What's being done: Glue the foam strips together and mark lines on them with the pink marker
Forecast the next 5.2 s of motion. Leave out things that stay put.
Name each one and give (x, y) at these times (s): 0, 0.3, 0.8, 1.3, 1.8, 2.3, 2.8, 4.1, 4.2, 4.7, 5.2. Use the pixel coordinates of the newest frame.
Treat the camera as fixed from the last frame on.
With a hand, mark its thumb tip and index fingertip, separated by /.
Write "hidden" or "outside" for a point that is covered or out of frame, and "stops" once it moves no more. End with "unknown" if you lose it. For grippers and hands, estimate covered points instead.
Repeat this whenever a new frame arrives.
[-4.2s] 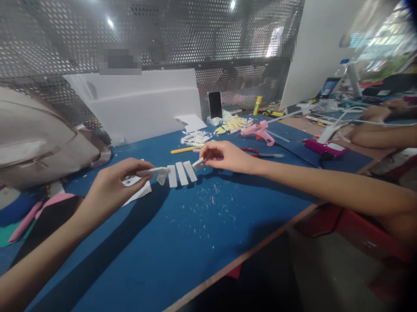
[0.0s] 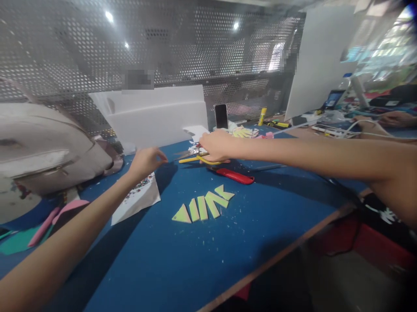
scissors with red and yellow handles: (202, 157) (196, 159) (192, 159) (199, 152) (234, 159) (235, 166) stops
right hand: (200, 160)/(207, 147) (196, 161)/(203, 151) (191, 160)/(197, 154) (196, 156)/(202, 152) (232, 159)/(243, 160) (235, 165)/(243, 164) (217, 161)/(224, 163) (178, 189)/(172, 191) (178, 190)/(174, 190) (178, 180)/(177, 182) (178, 179)/(179, 181)

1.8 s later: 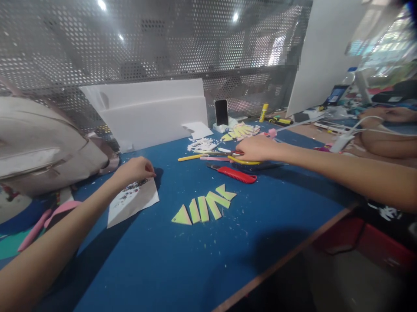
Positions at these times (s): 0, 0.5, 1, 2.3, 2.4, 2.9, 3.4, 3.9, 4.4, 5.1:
green and pink segmented foam fish: (203, 207) (203, 207) (203, 207) (203, 207) (203, 207) (203, 207) (203, 207) (203, 207) (203, 207) (211, 211)
left hand: (155, 175)/(153, 170) (157, 174)/(156, 170) (160, 174)/(160, 170) (173, 179)/(168, 179) (174, 180)/(169, 180) (170, 181)/(166, 182) (178, 185)/(176, 188) (178, 186)/(177, 188) (174, 183)/(172, 184) (176, 183)/(173, 184)
right hand: (234, 158)/(245, 158) (237, 164)/(245, 163) (218, 160)/(225, 161) (177, 190)/(171, 191) (177, 191)/(173, 191) (177, 180)/(176, 182) (177, 180)/(178, 181) (180, 167)/(175, 169) (191, 178)/(195, 183) (218, 203)/(225, 199)

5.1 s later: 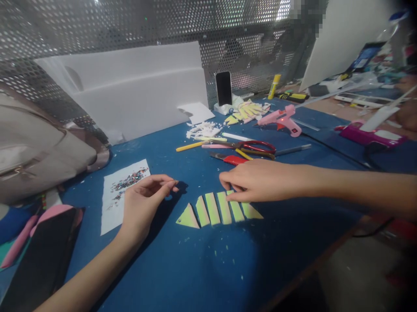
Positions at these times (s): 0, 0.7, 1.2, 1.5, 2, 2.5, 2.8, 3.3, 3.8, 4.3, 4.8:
green and pink segmented foam fish: (219, 209) (222, 239) stops
left hand: (175, 180)/(172, 181) (163, 175)/(164, 174) (162, 172)/(160, 174) (162, 173)/(160, 176) (163, 172)/(160, 177) (152, 170)/(150, 174) (153, 171)/(151, 174) (155, 172)/(151, 175) (155, 171)/(152, 175) (158, 173)/(156, 175) (158, 172)/(156, 175)
right hand: (228, 201)/(236, 196) (166, 172)/(167, 167) (158, 170)/(160, 169) (159, 169)/(163, 171) (160, 167)/(165, 170) (160, 170)/(165, 172) (161, 169)/(164, 172) (160, 164)/(161, 173) (164, 159)/(162, 165) (160, 177)/(151, 167) (160, 168)/(162, 170)

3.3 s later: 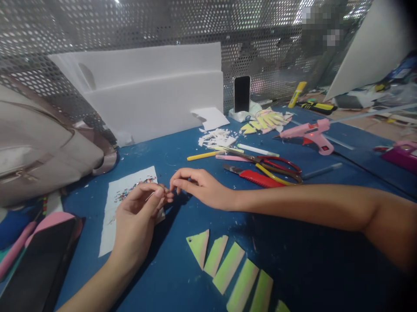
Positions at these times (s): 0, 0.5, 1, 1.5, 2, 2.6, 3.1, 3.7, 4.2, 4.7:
right hand: (172, 182)/(172, 190) (177, 176)/(174, 182) (171, 196)/(162, 185) (172, 187)/(173, 188) (170, 194)/(174, 192) (171, 191)/(173, 198) (171, 190)/(169, 197) (171, 182)/(167, 197) (174, 182)/(168, 190) (177, 176)/(179, 187)

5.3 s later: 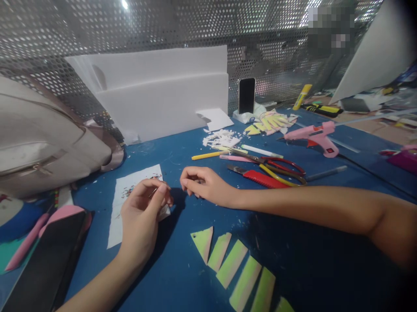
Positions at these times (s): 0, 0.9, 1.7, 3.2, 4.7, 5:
thin clear thread: hidden hidden hidden (177, 186) (183, 179) (182, 179)
left hand: (168, 185)/(165, 189) (165, 182)/(161, 189) (163, 183)/(159, 189) (172, 192)/(171, 196) stops
right hand: (182, 182)/(186, 190) (184, 173)/(189, 181) (183, 172)/(189, 182) (175, 186)/(179, 187) (181, 170)/(186, 176) (183, 167)/(187, 174)

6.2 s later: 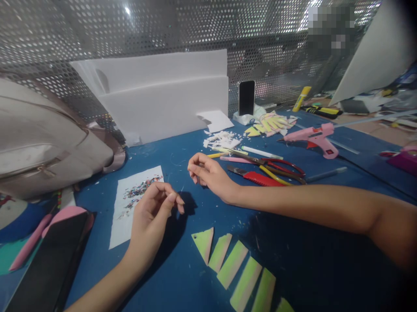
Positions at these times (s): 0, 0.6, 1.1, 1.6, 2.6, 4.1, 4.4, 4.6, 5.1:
left hand: (176, 192)/(174, 197) (176, 192)/(174, 198) (180, 193)/(177, 198) (182, 192)/(183, 196) (191, 205)/(191, 208) (218, 290)/(238, 295) unknown
right hand: (186, 166)/(192, 169) (194, 156)/(195, 164) (181, 182)/(172, 187) (180, 187)/(182, 189) (191, 164)/(196, 166) (193, 161)/(198, 163) (193, 160)/(194, 170) (187, 167)/(186, 191) (184, 171)/(184, 179)

